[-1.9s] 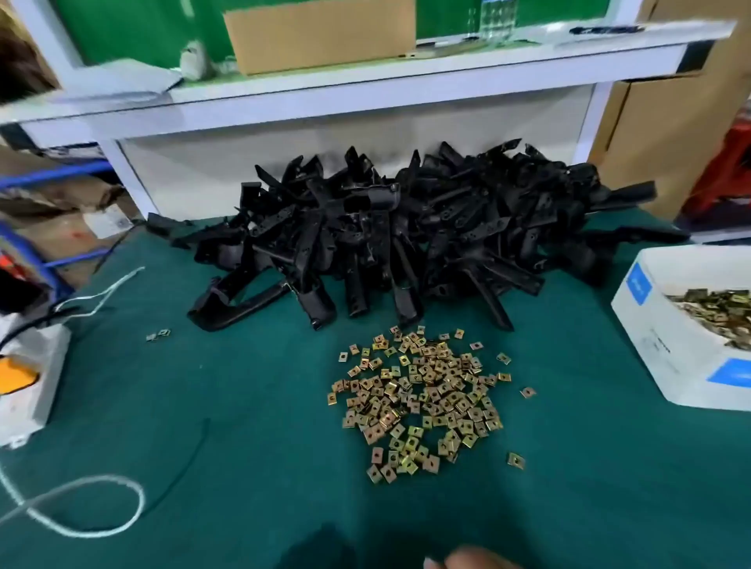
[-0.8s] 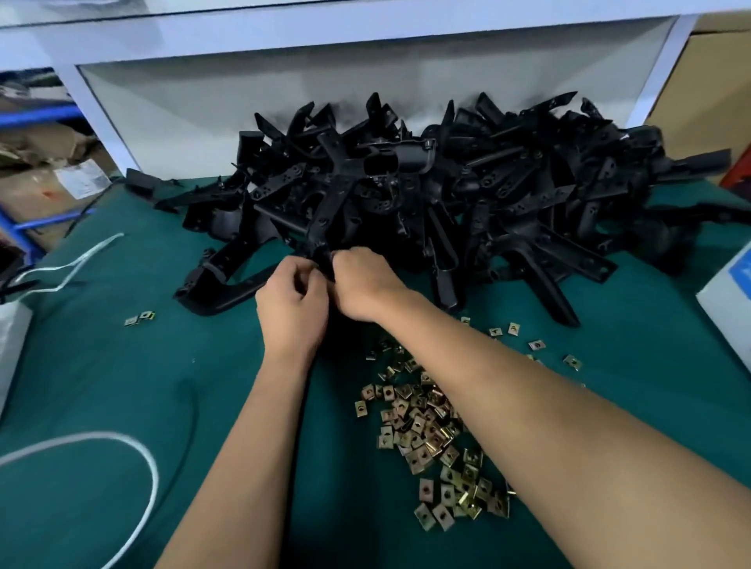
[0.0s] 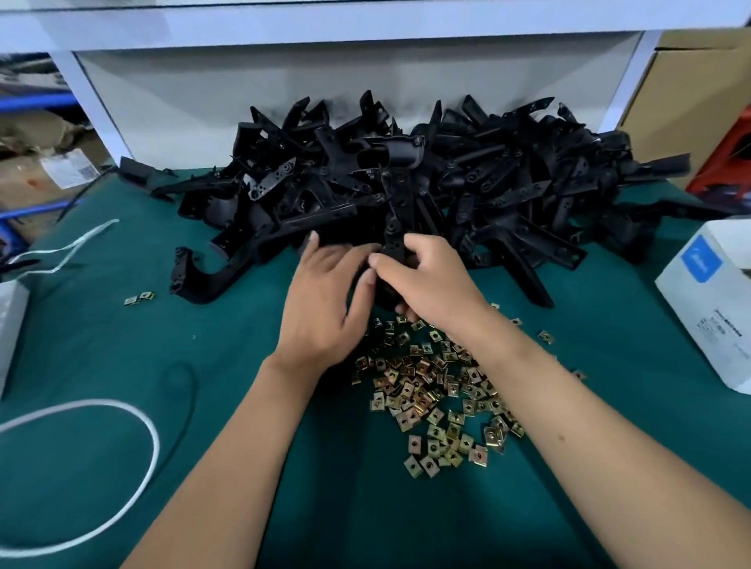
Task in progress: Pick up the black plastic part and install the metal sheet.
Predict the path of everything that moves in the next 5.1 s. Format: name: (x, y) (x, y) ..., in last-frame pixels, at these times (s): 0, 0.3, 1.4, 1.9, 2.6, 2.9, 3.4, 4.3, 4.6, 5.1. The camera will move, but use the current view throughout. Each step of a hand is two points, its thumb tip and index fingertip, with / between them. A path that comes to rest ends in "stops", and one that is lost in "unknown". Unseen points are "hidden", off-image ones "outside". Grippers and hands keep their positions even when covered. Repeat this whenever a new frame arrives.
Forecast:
black plastic bracket: (385, 272) (369, 288) (354, 281) (372, 291) (372, 287) (377, 286) (380, 290) (378, 285) (359, 279) (351, 271)
brass metal clip: hidden hidden hidden (410, 290) (413, 292) (412, 299) (411, 298) (400, 304) (384, 285) (373, 275)
left hand: (370, 265)/(374, 247) (382, 292)/(367, 274) (379, 284)/(358, 295) (414, 317)/(382, 290) (402, 302)/(377, 296) (406, 305)/(383, 293) (407, 307)/(385, 294) (413, 307)/(367, 296) (388, 286)/(354, 284) (377, 272)/(348, 269)
right hand: (374, 252)/(380, 265) (396, 271)/(386, 297) (405, 295)/(398, 289) (417, 289)/(410, 283) (419, 292)/(407, 281) (418, 296)/(414, 281) (416, 293)/(422, 278) (405, 289)/(401, 305) (419, 285)/(416, 300) (394, 311)/(392, 301)

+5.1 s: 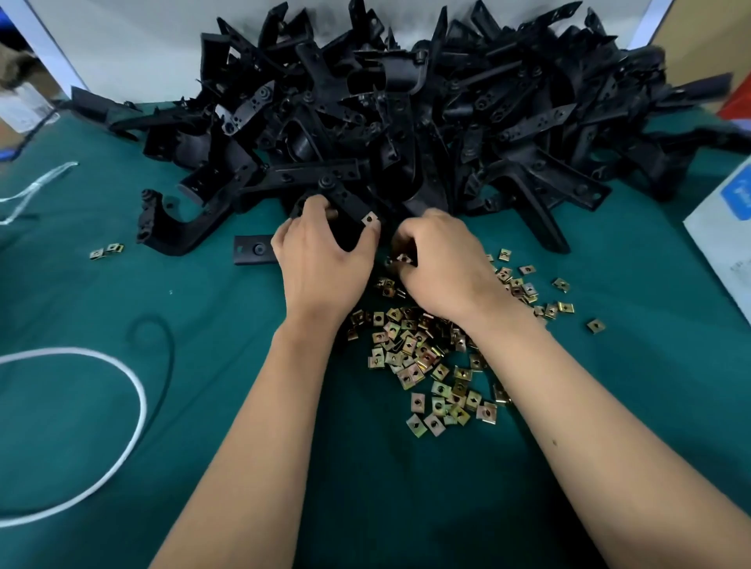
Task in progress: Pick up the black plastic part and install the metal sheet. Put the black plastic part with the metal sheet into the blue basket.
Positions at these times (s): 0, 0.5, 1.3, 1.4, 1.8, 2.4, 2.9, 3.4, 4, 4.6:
black plastic bracket: (344, 214) (340, 214) (397, 229) (397, 229) (405, 229) (405, 229) (397, 200) (700, 253) outside hidden
brass metal clip: (370, 219) (389, 233) (423, 258) (423, 258) (426, 260) (433, 253) (423, 223) hidden hidden hidden
brass metal clip: hidden (404, 224) (425, 217) (425, 218) (427, 219) (417, 217) (403, 188) hidden hidden hidden
left hand: (374, 216)/(341, 213) (371, 208)/(343, 219) (414, 239)/(404, 230) (414, 240)/(406, 233) (421, 242)/(409, 223) (428, 234)/(413, 222) (383, 199)/(362, 177) (682, 267)/(663, 248) outside outside
right hand: (394, 260)/(392, 249) (403, 230)/(397, 217) (435, 215)/(427, 223) (435, 215)/(428, 223) (435, 215)/(429, 229) (445, 205)/(430, 237) (409, 228)/(412, 222) (745, 193)/(742, 203) outside outside

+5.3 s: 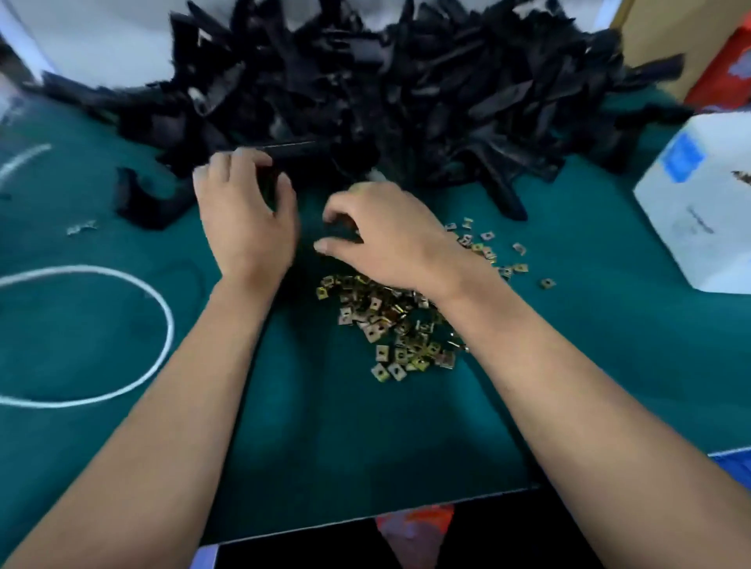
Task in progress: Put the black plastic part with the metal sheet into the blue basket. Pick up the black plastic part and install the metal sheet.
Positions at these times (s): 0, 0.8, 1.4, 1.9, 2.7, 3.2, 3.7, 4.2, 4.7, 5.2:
black plastic bracket: (282, 156) (229, 156) (223, 167) (293, 175) (318, 204) (316, 198) (327, 208) (328, 213) (252, 184) (259, 189)
brass metal clip: hidden hidden hidden hidden (364, 189) (369, 197) (358, 202) (357, 217) (273, 176) (280, 183)
brass metal clip: hidden hidden hidden hidden hidden hidden hidden hidden (307, 224) (329, 214)
left hand: (275, 177)/(264, 171) (183, 148)/(207, 154) (200, 135)/(191, 135) (291, 181)/(283, 158) (357, 229)/(295, 148) (337, 208)/(293, 146) (359, 223)/(312, 148) (364, 238)/(327, 151) (300, 193)/(210, 121) (305, 195)/(218, 137)
right hand: (312, 246)/(327, 229) (337, 203)/(343, 215) (354, 213)/(352, 205) (323, 250)/(323, 241) (370, 186)/(363, 192) (373, 207)/(362, 188) (366, 204)/(354, 193) (362, 218)/(373, 196) (332, 211)/(328, 197) (316, 241)/(318, 230)

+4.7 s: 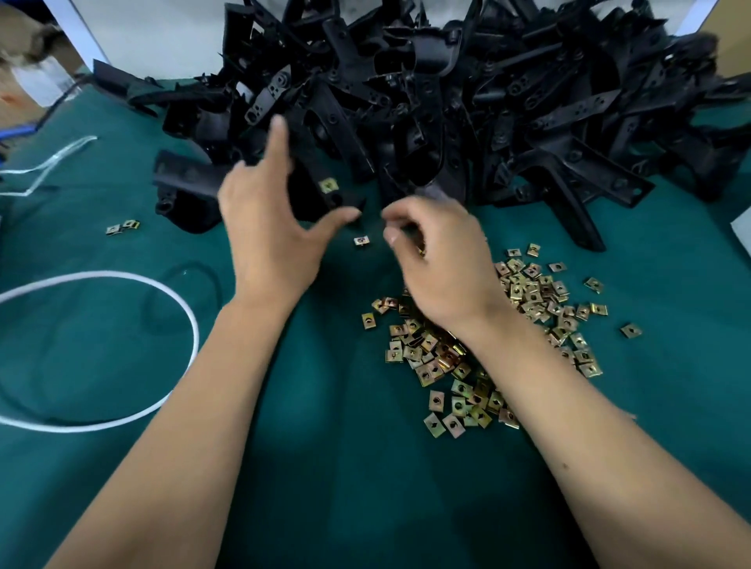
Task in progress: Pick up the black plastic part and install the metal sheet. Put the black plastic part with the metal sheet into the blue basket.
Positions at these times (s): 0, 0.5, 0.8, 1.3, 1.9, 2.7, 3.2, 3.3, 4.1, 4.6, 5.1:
black plastic bracket: (307, 194) (314, 199) (348, 214) (395, 236) (408, 240) (411, 243) (418, 229) (436, 226) outside hidden hidden
brass metal clip: (329, 185) (335, 192) (369, 207) (416, 236) (428, 246) (434, 251) hidden hidden hidden hidden hidden
brass metal clip: (361, 241) (388, 231) (404, 225) (433, 215) (442, 205) (432, 212) (426, 202) (444, 196) hidden hidden hidden
left hand: (357, 205)/(268, 122) (362, 208)/(274, 140) (392, 227)/(322, 148) (430, 268)/(393, 163) (440, 281)/(408, 172) (448, 287)/(416, 176) (409, 243)/(400, 170) (413, 242)/(418, 164) outside outside (739, 241)/(741, 251)
right hand: (391, 228)/(386, 211) (369, 258)/(370, 245) (408, 221)/(407, 222) (439, 215)/(426, 209) (452, 206)/(443, 197) (439, 212)/(455, 197) (417, 229)/(436, 188) (433, 223)/(450, 178) outside outside (709, 324)/(681, 308)

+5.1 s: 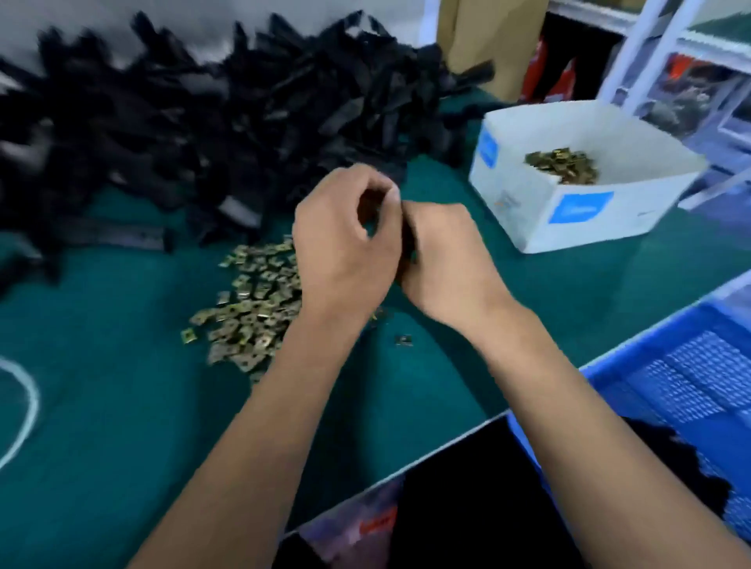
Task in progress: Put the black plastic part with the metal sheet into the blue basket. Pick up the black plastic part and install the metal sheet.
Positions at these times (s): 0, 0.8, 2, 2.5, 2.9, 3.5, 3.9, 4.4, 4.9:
black plastic bracket: hidden outside (96, 310) (93, 312) (105, 312) (40, 293) (97, 310) (112, 311) (119, 315)
black plastic bracket: (94, 232) (71, 246) outside stops
brass metal clip: hidden hidden (164, 263) (165, 270) (173, 286) (89, 248) (168, 285) (184, 284) (189, 287)
brass metal clip: hidden hidden (169, 320) (169, 320) (169, 320) (171, 320) (170, 239) (158, 248) (152, 259)
left hand: (386, 193)/(392, 200) outside (133, 271)/(151, 263) (128, 266)/(136, 266) (144, 272)/(151, 268) (58, 242)/(54, 248) (134, 266)/(143, 257) (150, 267)/(162, 254) (156, 270)/(164, 261)
right hand: (406, 255)/(390, 249) (16, 336)/(21, 297) (175, 257)/(149, 252) (176, 271)/(165, 267) (176, 284)/(177, 251) (162, 337)/(175, 316) (181, 228)/(170, 246) (168, 240)/(165, 260) (160, 248)/(164, 269)

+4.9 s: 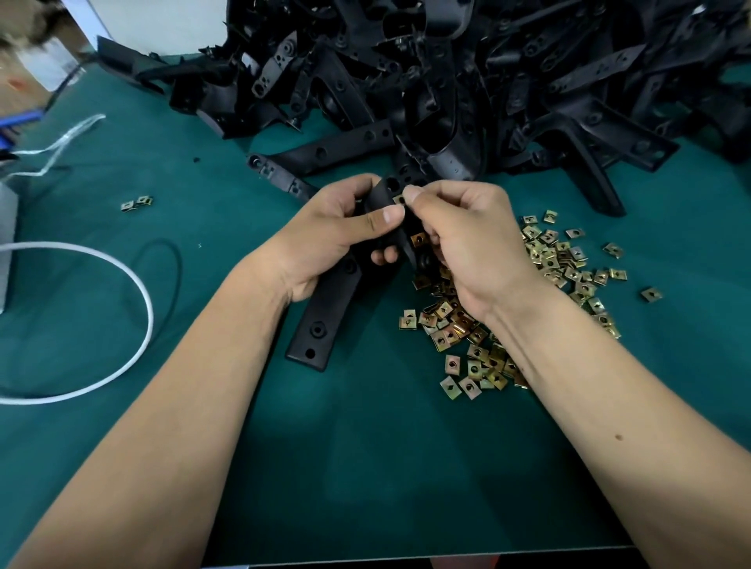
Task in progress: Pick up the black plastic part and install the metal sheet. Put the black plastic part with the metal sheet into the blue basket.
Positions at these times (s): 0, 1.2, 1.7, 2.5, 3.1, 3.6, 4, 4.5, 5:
black plastic bracket: (364, 251) (461, 225) outside hidden hidden hidden hidden hidden hidden
black plastic bracket: (317, 154) (317, 154) (317, 154) (317, 154) (317, 154) (306, 170) (308, 185) (319, 178) (364, 176)
left hand: (400, 213)/(401, 205) (490, 134)/(498, 168) outside outside (570, 147)/(552, 197) (287, 198)/(283, 154) (245, 168)/(262, 162) (344, 153)/(349, 162) (401, 172)/(394, 162)
right hand: (409, 190)/(410, 214) (494, 160)/(503, 153) outside outside (557, 211)/(572, 234) (310, 231)/(333, 191) (315, 187)/(321, 166) (386, 245)/(399, 220) (409, 238)/(412, 248)

